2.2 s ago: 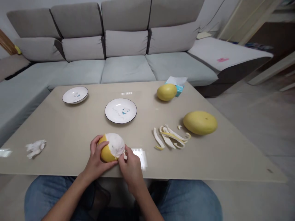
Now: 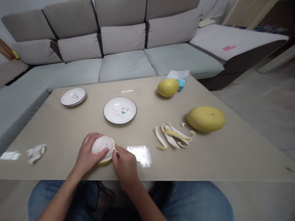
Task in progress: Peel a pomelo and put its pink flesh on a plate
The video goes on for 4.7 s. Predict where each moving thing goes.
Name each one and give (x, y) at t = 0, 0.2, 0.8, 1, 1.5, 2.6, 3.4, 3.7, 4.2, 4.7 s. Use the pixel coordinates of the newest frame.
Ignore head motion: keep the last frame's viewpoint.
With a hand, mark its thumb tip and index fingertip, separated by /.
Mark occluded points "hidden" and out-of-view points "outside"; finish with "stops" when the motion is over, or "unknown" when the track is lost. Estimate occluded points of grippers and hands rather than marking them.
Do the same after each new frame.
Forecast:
partly peeled pomelo: (103, 150) (102, 149) (101, 151) (101, 151) (100, 152) (99, 154) (98, 155) stops
left hand: (105, 147)/(103, 137) (104, 147)/(102, 137) (101, 152)/(96, 136) (102, 151)/(99, 139) (102, 152)/(101, 142) (100, 155)/(100, 144) (99, 157)/(97, 142) stops
right hand: (117, 151)/(113, 148) (116, 150)/(114, 149) (115, 153)/(112, 155) (112, 158)/(110, 156) (113, 156)/(110, 148) (112, 155)/(108, 150) (111, 157)/(108, 150) (111, 153)/(107, 150) (110, 150)/(107, 148) (110, 150)/(107, 150)

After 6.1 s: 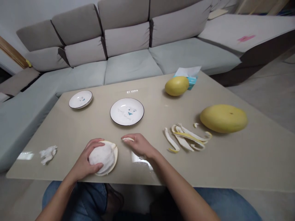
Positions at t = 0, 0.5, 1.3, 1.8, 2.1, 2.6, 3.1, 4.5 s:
partly peeled pomelo: (103, 158) (104, 156) (108, 152) (110, 152) (112, 153) (112, 152) (112, 152) (112, 149)
wide strip of pomelo peel: (129, 140) (177, 133) (187, 143) stops
left hand: (103, 162)/(104, 146) (105, 157)/(106, 143) (103, 141)/(109, 134) (108, 145)/(111, 134) (111, 148)/(112, 138) (113, 149)/(112, 138) (113, 148)/(112, 138) (112, 145)/(112, 136)
right hand: (124, 140)/(121, 140) (175, 134)/(168, 128) (121, 169)/(120, 164) (117, 164)/(121, 162) (115, 164)/(122, 164) (120, 161)/(121, 160) (121, 161)/(123, 162) (125, 156)/(126, 164)

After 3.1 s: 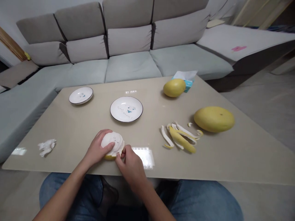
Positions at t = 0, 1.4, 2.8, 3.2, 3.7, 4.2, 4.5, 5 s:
left hand: (113, 141)/(113, 133) (112, 138)/(113, 130) (112, 141)/(113, 132) (110, 140)/(111, 131) (107, 141)/(108, 132) (108, 144)/(109, 134) (107, 146)/(108, 133) (109, 144)/(106, 134)
right hand: (120, 154)/(122, 155) (124, 150)/(124, 157) (125, 148)/(121, 155) (122, 149)/(118, 145) (123, 147)/(117, 144) (124, 145)/(118, 147) (124, 148)/(118, 148) (117, 152)/(117, 143)

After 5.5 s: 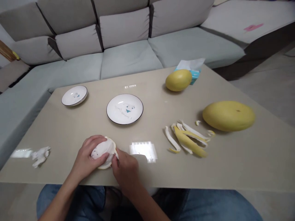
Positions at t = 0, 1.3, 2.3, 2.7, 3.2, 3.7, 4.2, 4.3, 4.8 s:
partly peeled pomelo: (104, 152) (100, 157) (97, 160) stops
curved strip of pomelo peel: hidden hidden hidden hidden (123, 168) (127, 162) (126, 154) (136, 151) (186, 136)
left hand: (105, 151)/(106, 141) (102, 163)/(102, 147) (100, 168)/(101, 151) (100, 170)/(101, 153) (100, 170)/(102, 153) (100, 169)/(103, 152) (98, 170)/(100, 152) (98, 170)/(99, 152) (100, 164)/(101, 149)
right hand: (118, 155)/(114, 153) (114, 158)/(112, 156) (112, 152)/(111, 154) (112, 153)/(111, 155) (113, 152)/(112, 155) (112, 149)/(114, 151) (118, 141)/(116, 144) (127, 133)/(124, 136) (184, 131)/(169, 124)

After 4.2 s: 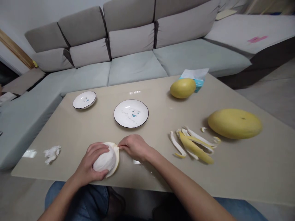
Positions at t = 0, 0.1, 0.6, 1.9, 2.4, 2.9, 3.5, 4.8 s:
partly peeled pomelo: (106, 160) (105, 160) (106, 160) (112, 152) stops
curved strip of pomelo peel: (133, 156) (142, 153) (191, 140) (195, 144) stops
left hand: (106, 169)/(109, 152) (106, 169)/(108, 152) (108, 163)/(110, 149) (110, 149)/(109, 138) (112, 153)/(112, 140) (113, 154)/(113, 142) (113, 151)/(113, 139) (112, 151)/(112, 139)
right hand: (125, 143)/(122, 146) (133, 136)/(131, 139) (189, 136)/(174, 130) (124, 162)/(124, 152) (114, 163)/(123, 158) (119, 164)/(124, 158) (116, 165)/(123, 161) (123, 161)/(124, 146)

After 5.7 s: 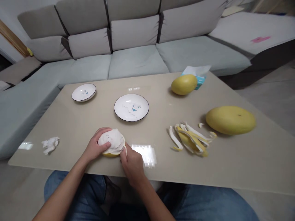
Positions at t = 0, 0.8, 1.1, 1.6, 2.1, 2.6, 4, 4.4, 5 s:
left hand: (111, 142)/(112, 131) (109, 137)/(112, 133) (109, 138)/(111, 134) (108, 140)/(111, 135) (110, 141)/(113, 136) (108, 141)/(111, 136) (110, 151)/(109, 138) stops
right hand: (125, 148)/(122, 143) (116, 148)/(117, 140) (119, 148)/(117, 142) (121, 144)/(118, 141) (122, 142)/(119, 142) (120, 141)/(118, 142) (120, 147)/(118, 148) (120, 144)/(121, 148) (118, 140)/(118, 143)

